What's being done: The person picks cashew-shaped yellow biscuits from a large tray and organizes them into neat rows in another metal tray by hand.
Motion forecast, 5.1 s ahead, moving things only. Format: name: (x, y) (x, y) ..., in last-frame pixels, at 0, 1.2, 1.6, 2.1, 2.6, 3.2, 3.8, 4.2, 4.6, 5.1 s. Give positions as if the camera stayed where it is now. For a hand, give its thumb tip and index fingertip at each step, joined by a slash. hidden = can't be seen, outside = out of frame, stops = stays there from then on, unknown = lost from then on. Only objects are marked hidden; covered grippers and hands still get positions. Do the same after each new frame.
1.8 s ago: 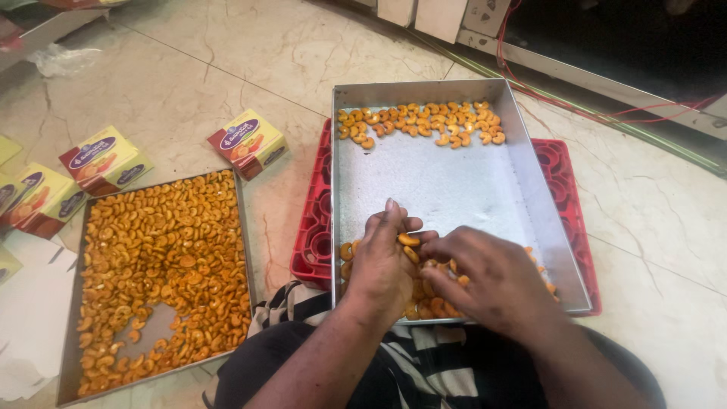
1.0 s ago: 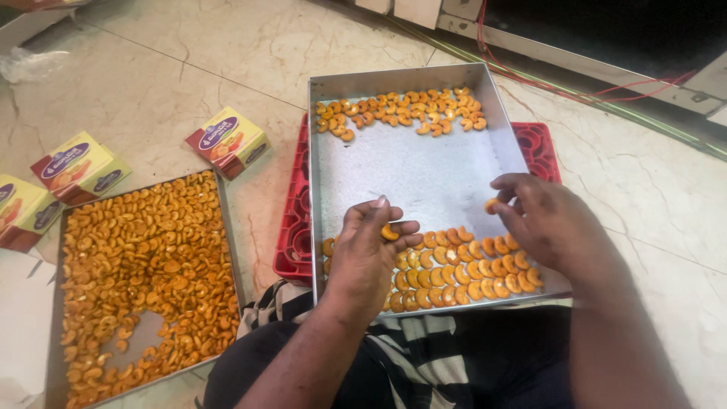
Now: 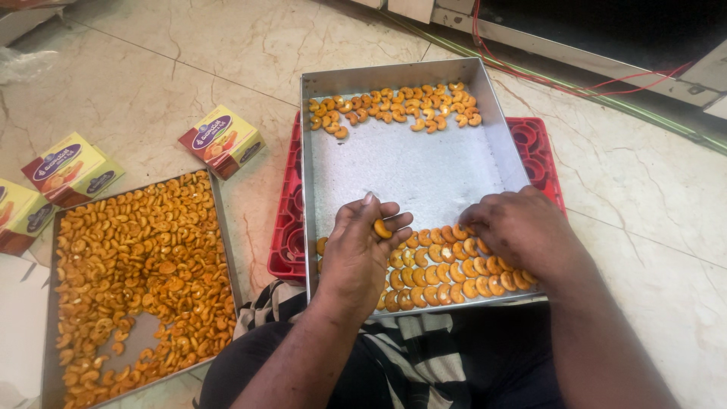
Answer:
yellow cashew-shaped biscuit: (383, 229) (472, 199) (484, 222) stops
handful of yellow biscuits: hidden hidden hidden hidden hidden hidden (122, 313) (199, 296) (299, 275) (453, 242)
yellow cashew-shaped biscuit: hidden hidden hidden hidden hidden hidden hidden (439, 192) (505, 229) hidden
left hand: (366, 199)/(376, 201) (387, 202)/(400, 205) (403, 210)/(405, 209) (409, 209)/(408, 210) (156, 244)/(128, 255) (194, 304)/(173, 318) (83, 287)/(98, 289) (436, 193)/(434, 204) (508, 231)/(491, 240) (462, 200)/(458, 216)
right hand: (477, 233)/(463, 221) (475, 207)/(477, 200) (486, 224)/(485, 214) (488, 227)/(480, 217) (489, 204)/(482, 191) (485, 207)/(481, 189) (486, 202)/(489, 186) (486, 237)/(489, 198) (503, 244)/(505, 225) (508, 220)/(496, 205)

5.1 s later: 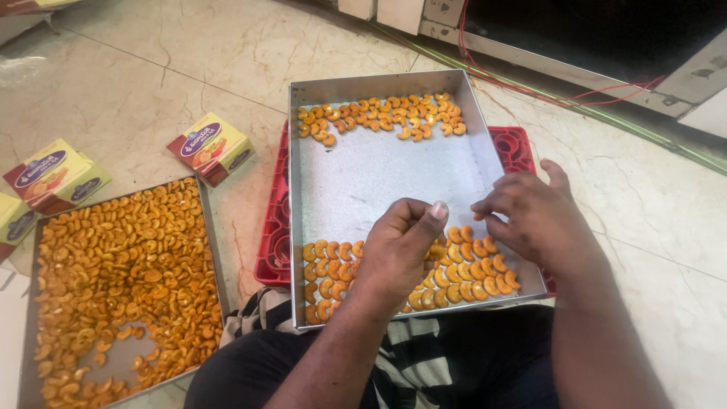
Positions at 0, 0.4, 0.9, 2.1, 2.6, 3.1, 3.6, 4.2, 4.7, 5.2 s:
handful of yellow biscuits: (435, 250) (422, 243) (423, 243) (415, 243) (416, 242) (413, 241) (369, 243) (310, 246) (267, 236) (265, 231)
yellow cashew-shaped biscuit: hidden hidden hidden hidden hidden hidden hidden hidden (295, 196) (310, 242)
left hand: (442, 207)/(439, 224) (429, 202)/(427, 221) (428, 201)/(427, 219) (417, 196)/(417, 215) (419, 196)/(418, 215) (410, 192)/(416, 211) (406, 193)/(413, 213) (335, 220)/(319, 237) (220, 187)/(259, 207) (210, 193)/(251, 204)
right hand: (491, 227)/(480, 212) (480, 225)/(479, 217) (481, 225)/(478, 218) (488, 242)/(497, 234) (486, 234)/(495, 226) (493, 229)/(490, 222) (429, 254)/(428, 227) (341, 247)/(344, 226) (301, 194)/(300, 185) (306, 239)/(310, 232)

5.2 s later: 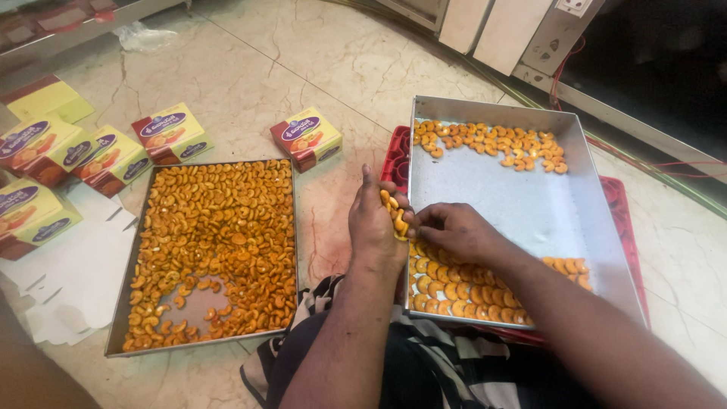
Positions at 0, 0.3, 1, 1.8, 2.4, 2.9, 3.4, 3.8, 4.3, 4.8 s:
handful of yellow biscuits: (395, 214) (394, 215) (398, 213) (406, 217) (412, 220) (410, 221) (408, 216) (419, 203) hidden hidden
yellow cashew-shaped biscuit: hidden hidden hidden (443, 209) (426, 235) stops
yellow cashew-shaped biscuit: hidden hidden hidden hidden hidden hidden hidden hidden (448, 206) (437, 236)
left hand: (361, 170)/(388, 188) (362, 170)/(387, 186) (356, 170)/(396, 185) (438, 185)/(422, 181) (388, 166)/(406, 182) (386, 166)/(406, 181) (378, 166)/(404, 179) (448, 183)/(425, 184) (419, 170)/(415, 182) (407, 169)/(409, 183)
right hand: (416, 232)/(416, 227) (416, 227)/(414, 223) (418, 217)/(421, 201) (440, 222)/(435, 181) (434, 233)/(432, 230) (429, 232)/(429, 227) (432, 219)/(434, 208) (434, 217)/(435, 199) (459, 208)/(455, 196) (442, 235)/(440, 231)

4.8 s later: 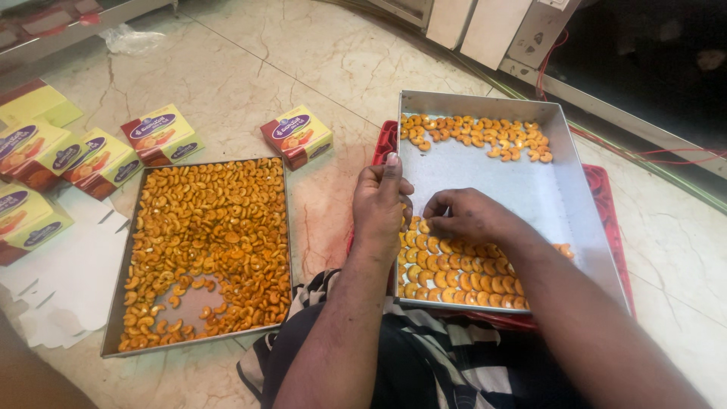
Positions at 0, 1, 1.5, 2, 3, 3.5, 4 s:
handful of yellow biscuits: hidden (393, 201) (395, 202) (397, 204) (395, 213) (441, 227) (414, 205)
yellow cashew-shaped biscuit: hidden (402, 213) (424, 217) (444, 221) (433, 230) stops
yellow cashew-shaped biscuit: hidden hidden hidden hidden hidden (450, 232) (498, 195)
left hand: (392, 158)/(396, 173) (360, 159)/(383, 170) (375, 158)/(394, 170) (378, 155)/(390, 172) (376, 163)/(384, 177) (430, 189)/(434, 198) (411, 165)/(411, 180)
right hand: (430, 224)/(429, 221) (406, 223)/(398, 189) (407, 223)/(406, 207) (450, 227)/(446, 216) (431, 219)/(427, 204) (450, 244)/(445, 219) (493, 201)/(499, 186)

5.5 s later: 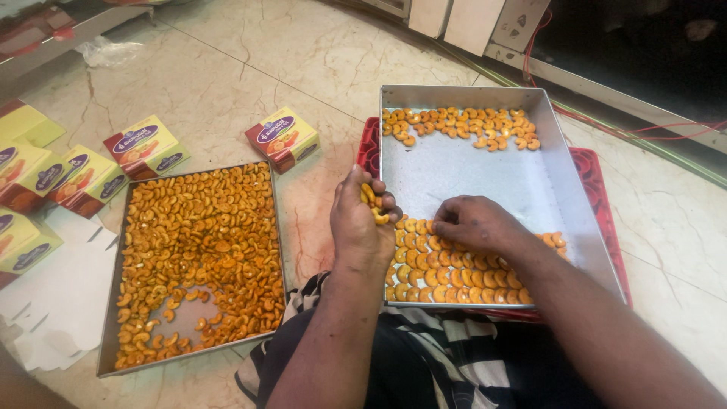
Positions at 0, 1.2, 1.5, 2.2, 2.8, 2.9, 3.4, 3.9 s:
handful of yellow biscuits: (374, 204) (392, 202) (388, 204) (389, 202) (408, 213) stops
yellow cashew-shaped biscuit: hidden (423, 214) (446, 212) (441, 226) stops
yellow cashew-shaped biscuit: hidden hidden hidden hidden (408, 201) (415, 205) (429, 202) (458, 218)
left hand: (354, 169)/(363, 178) (376, 172)/(383, 175) (372, 171)/(382, 176) (373, 169)/(383, 177) (378, 168)/(404, 174) (393, 169)/(412, 177) (421, 176)/(427, 190) (412, 174)/(415, 186)
right hand: (434, 228)/(442, 227) (424, 227)/(429, 216) (450, 210)/(456, 202) (449, 230)/(449, 225) (446, 197)/(448, 183) (429, 213)/(429, 189) (435, 212)/(438, 195) (458, 215)/(466, 209)

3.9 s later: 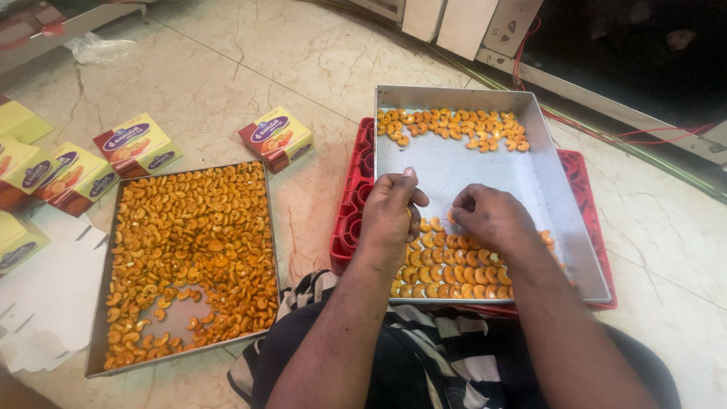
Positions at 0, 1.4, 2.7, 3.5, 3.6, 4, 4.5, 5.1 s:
handful of yellow biscuits: (409, 212) hidden hidden (398, 198) (397, 197) (405, 198) (409, 205) (409, 207)
yellow cashew-shaped biscuit: hidden (417, 203) (456, 220) stops
yellow cashew-shaped biscuit: hidden hidden hidden (403, 213) (402, 211) (405, 216) (438, 218) (474, 221)
left hand: (409, 172)/(411, 184) (401, 170)/(417, 176) (400, 164)/(417, 181) (373, 161)/(402, 172) (366, 161)/(399, 171) (365, 164)/(402, 170) (382, 164)/(405, 169) (383, 166)/(407, 176)
right hand: (452, 214)/(460, 208) (427, 211)/(425, 189) (457, 227)/(464, 222) (460, 226)/(468, 225) (458, 218)/(462, 216) (415, 224)/(410, 203) (411, 242)/(409, 221) (482, 221)/(474, 210)

